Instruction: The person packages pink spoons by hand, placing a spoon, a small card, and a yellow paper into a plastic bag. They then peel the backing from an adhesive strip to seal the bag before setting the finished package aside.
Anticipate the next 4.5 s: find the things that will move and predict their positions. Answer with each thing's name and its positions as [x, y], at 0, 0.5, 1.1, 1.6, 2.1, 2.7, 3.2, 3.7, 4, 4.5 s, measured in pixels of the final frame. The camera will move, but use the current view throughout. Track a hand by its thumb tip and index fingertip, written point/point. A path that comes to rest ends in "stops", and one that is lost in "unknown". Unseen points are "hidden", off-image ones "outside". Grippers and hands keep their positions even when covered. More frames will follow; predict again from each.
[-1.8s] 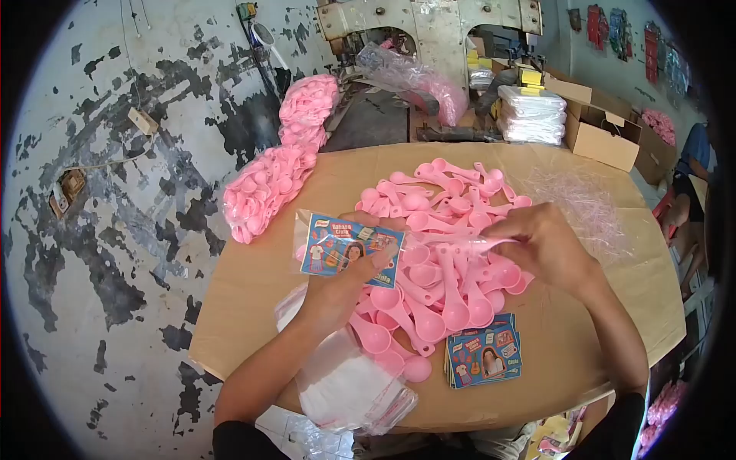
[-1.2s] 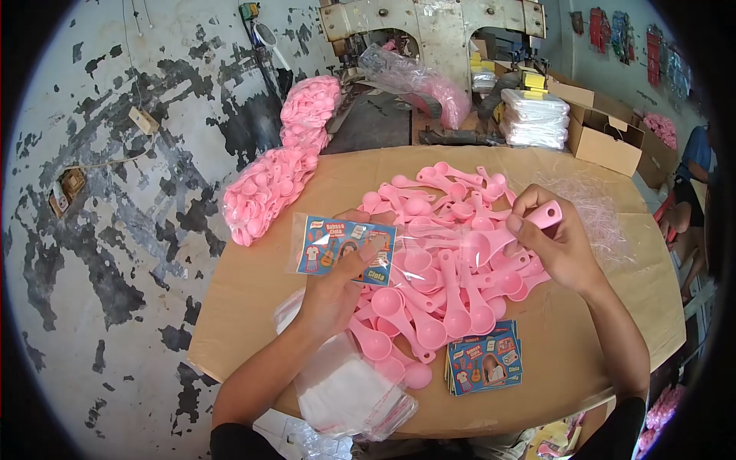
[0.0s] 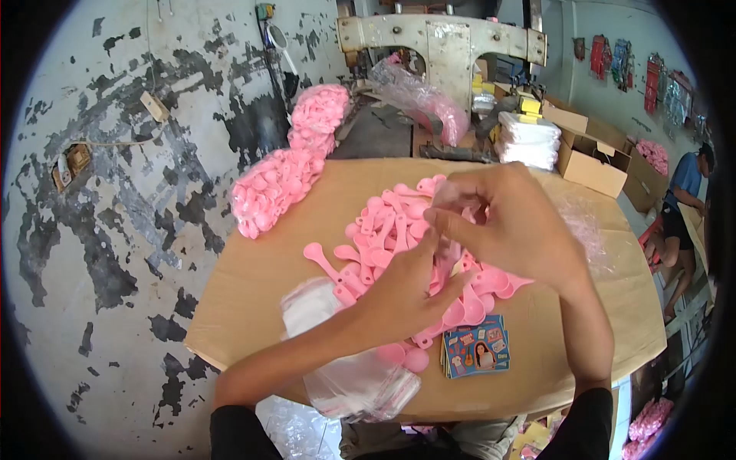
clear plastic bag: [451, 247] [451, 305] [439, 301] [434, 315] [440, 292] [439, 266] [437, 270] [429, 277] [427, 283] [431, 273]
blue printed card with yellow back: [458, 252] [442, 350] [437, 334] [429, 342] [440, 317] [441, 288] [438, 281] [429, 285] [426, 290] [428, 283]
pink plastic spoon: [444, 264] [447, 317] [436, 299] [434, 306] [435, 280] [425, 249] [432, 239] [430, 243] [433, 246] [433, 238]
left hand: [465, 286]/[450, 245] [445, 340]/[470, 316] [430, 264]/[447, 257] [434, 285]/[448, 273] [430, 249]/[446, 252] [413, 236]/[427, 227] [409, 233]/[425, 222] [407, 242]/[428, 225] [399, 249]/[424, 249] [417, 272]/[416, 249]
right hand: [446, 206]/[455, 208] [460, 231]/[449, 201] [448, 249]/[444, 232] [445, 249]/[450, 239] [558, 174]/[557, 166] [439, 255]/[431, 238] [454, 233]/[439, 221] [471, 246]/[449, 236] [479, 254]/[455, 249] [479, 237]/[461, 207]

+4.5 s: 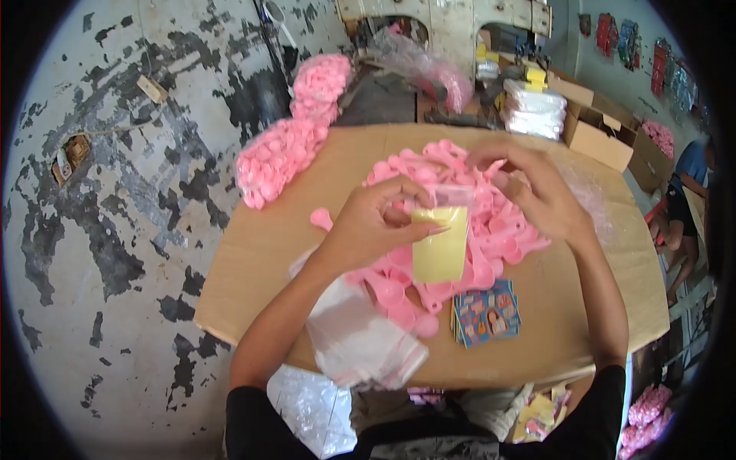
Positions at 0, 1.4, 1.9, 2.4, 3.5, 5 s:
clear plastic bag: hidden [389, 325] [408, 312] [425, 288] [454, 333] [477, 291]
blue printed card with yellow back: [488, 316] [488, 316] [488, 316] [504, 286] [457, 346] [423, 306]
left hand: [428, 233]/[426, 209] [378, 382]/[371, 350] [419, 303]/[433, 281] [433, 283]/[429, 261] [416, 331]/[417, 284] [467, 294]/[447, 258]
right hand: [489, 196]/[471, 166] [435, 314]/[440, 298] [508, 310]/[505, 284] [516, 291]/[514, 283] [457, 346]/[459, 337] [519, 300]/[505, 285]

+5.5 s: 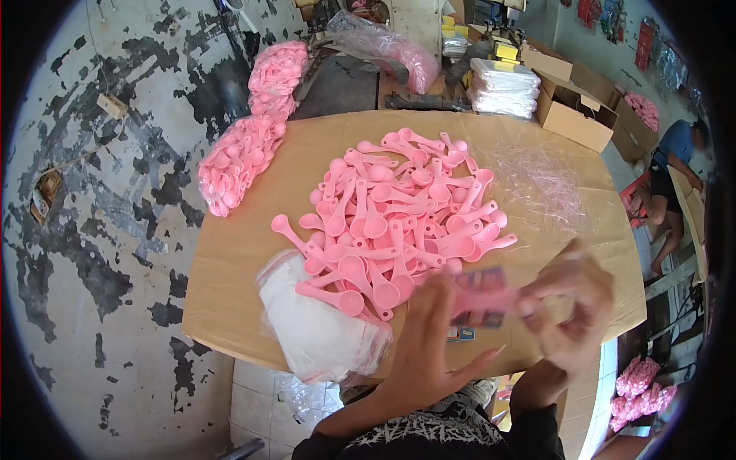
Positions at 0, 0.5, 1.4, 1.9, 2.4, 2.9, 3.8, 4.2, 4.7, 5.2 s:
clear plastic bag: [495, 299] [479, 325] [476, 333] [461, 313] [467, 321] [478, 335] [496, 349] [533, 345] hidden hidden
blue printed card with yellow back: [478, 297] [472, 360] [468, 359] [455, 340] [463, 342] [474, 345] [493, 362] [530, 357] hidden hidden
pink plastic spoon: [485, 300] [471, 336] [470, 336] [455, 318] [464, 316] [477, 319] [499, 328] [550, 325] hidden hidden
left hand: [482, 336]/[451, 276] [469, 353]/[476, 317] [460, 330]/[453, 292] [433, 308]/[447, 288] [451, 302]/[459, 277] [459, 318]/[476, 304] [487, 344]/[486, 332] [494, 372]/[508, 335] [348, 368]/[343, 354] [349, 368]/[347, 362]
right hand: [509, 301]/[516, 294] [480, 299]/[481, 274] [477, 288]/[483, 279] [557, 228]/[558, 213] [471, 320]/[467, 298] [502, 325]/[494, 315] [529, 335]/[517, 331] [538, 337]/[535, 315] [388, 337]/[388, 320] [365, 313]/[369, 304]

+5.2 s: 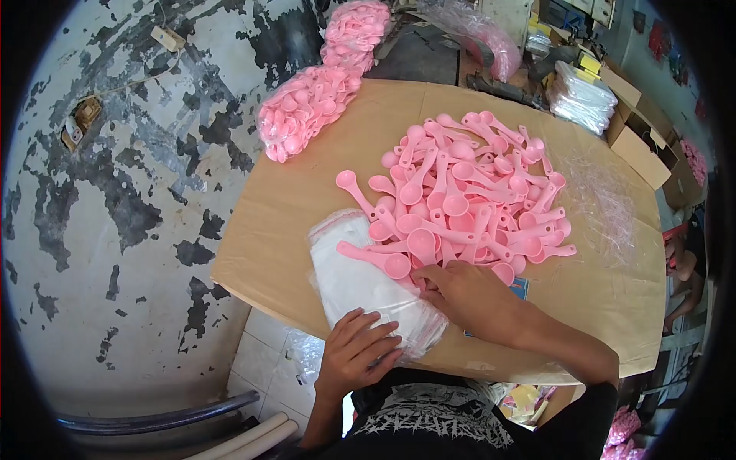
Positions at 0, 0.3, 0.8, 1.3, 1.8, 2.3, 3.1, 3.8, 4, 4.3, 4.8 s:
clear plastic bag: [377, 290] [417, 312] [454, 294] [459, 277] [456, 273] [455, 286] [503, 317] [462, 310] [450, 304] [472, 304] [564, 311]
blue printed card with yellow back: [498, 312] [498, 312] [498, 312] [518, 287] [524, 278] [509, 296] [480, 313] [425, 313] [411, 308] [434, 306] [536, 307]
pink plastic spoon: hidden hidden hidden [561, 252] [561, 252] [561, 252] [561, 252] [555, 254] [568, 241] [517, 301] [559, 316]
left hand: [395, 348]/[395, 342] [406, 362]/[399, 342] [467, 299]/[478, 280] [466, 277]/[470, 253] [464, 280]/[467, 252] [483, 281]/[488, 261] [508, 310]/[504, 266] [482, 316]/[456, 278] [466, 308]/[433, 269] [485, 314]/[461, 269] [496, 327]/[492, 254]
right hand: [430, 294]/[434, 285] [480, 288]/[470, 271] [525, 313]/[527, 292] [536, 289]/[537, 277] [549, 279]/[548, 269] [530, 304]/[525, 289] [514, 313]/[510, 316] [570, 228]/[570, 226] [605, 247]/[601, 247] [560, 296]/[556, 287] [616, 306]/[608, 299]

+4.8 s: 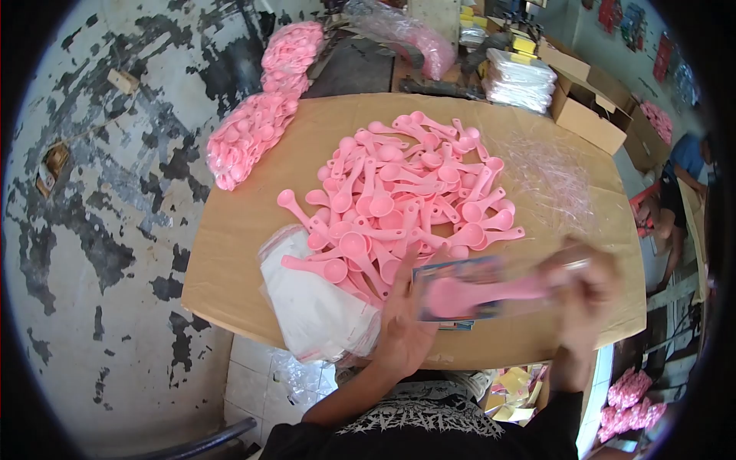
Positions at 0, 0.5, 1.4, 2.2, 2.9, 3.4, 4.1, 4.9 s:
clear plastic bag: [489, 287] [469, 313] [467, 316] [459, 308] [476, 326] [471, 332] hidden hidden
blue printed card with yellow back: [458, 289] [471, 343] [459, 343] [455, 338] [471, 337] [466, 345] hidden hidden
pink plastic spoon: [483, 293] [462, 312] [469, 311] [468, 298] [480, 307] [478, 314] hidden hidden
left hand: [415, 312]/[412, 244] [468, 330]/[483, 304] [462, 292]/[469, 272] [447, 288]/[461, 267] [454, 310]/[471, 300] [454, 321]/[459, 313] [459, 352]/[468, 329] [356, 361]/[352, 346]
right hand: [543, 273]/[538, 269] [487, 290]/[482, 252] [493, 260]/[489, 249] [472, 311]/[470, 283] [500, 306]/[492, 294] [511, 324]/[496, 320] [538, 337]/[537, 313] [365, 298]/[364, 292]

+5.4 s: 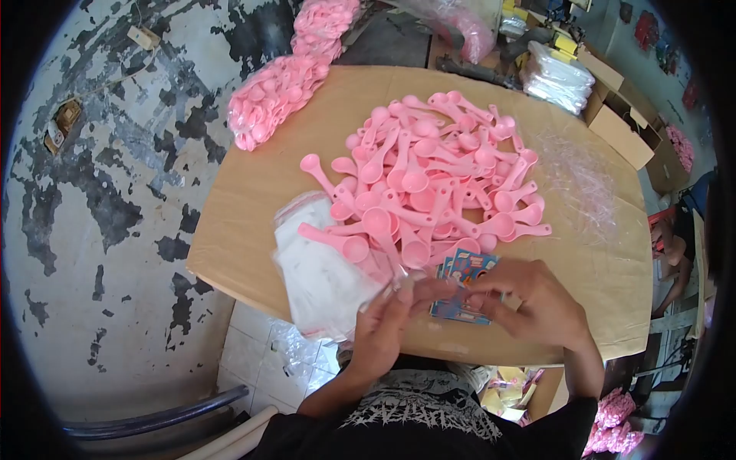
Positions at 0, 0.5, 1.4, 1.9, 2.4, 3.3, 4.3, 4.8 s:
clear plastic bag: [403, 293] [400, 264] [445, 266] [428, 283] [423, 282] [456, 277] [559, 272] [495, 298]
blue printed card with yellow back: [469, 276] [491, 254] [455, 266] [407, 286] [399, 284] [421, 276] [563, 278] [491, 324]
pink plastic spoon: hidden hidden hidden hidden [551, 180] [517, 292] [583, 290] [511, 293]
left hand: [403, 291]/[429, 271] [428, 262]/[424, 240] [485, 310]/[483, 261] [459, 307]/[442, 246] [455, 302]/[426, 246] [432, 287]/[429, 232] [524, 338]/[486, 238] [503, 328]/[518, 284]
right hand: [478, 308]/[470, 287] [503, 259]/[500, 248] [491, 297]/[477, 280] [512, 249]/[509, 239] [546, 195]/[545, 186] [526, 315]/[518, 280] [600, 276]/[599, 268] [517, 270]/[511, 213]

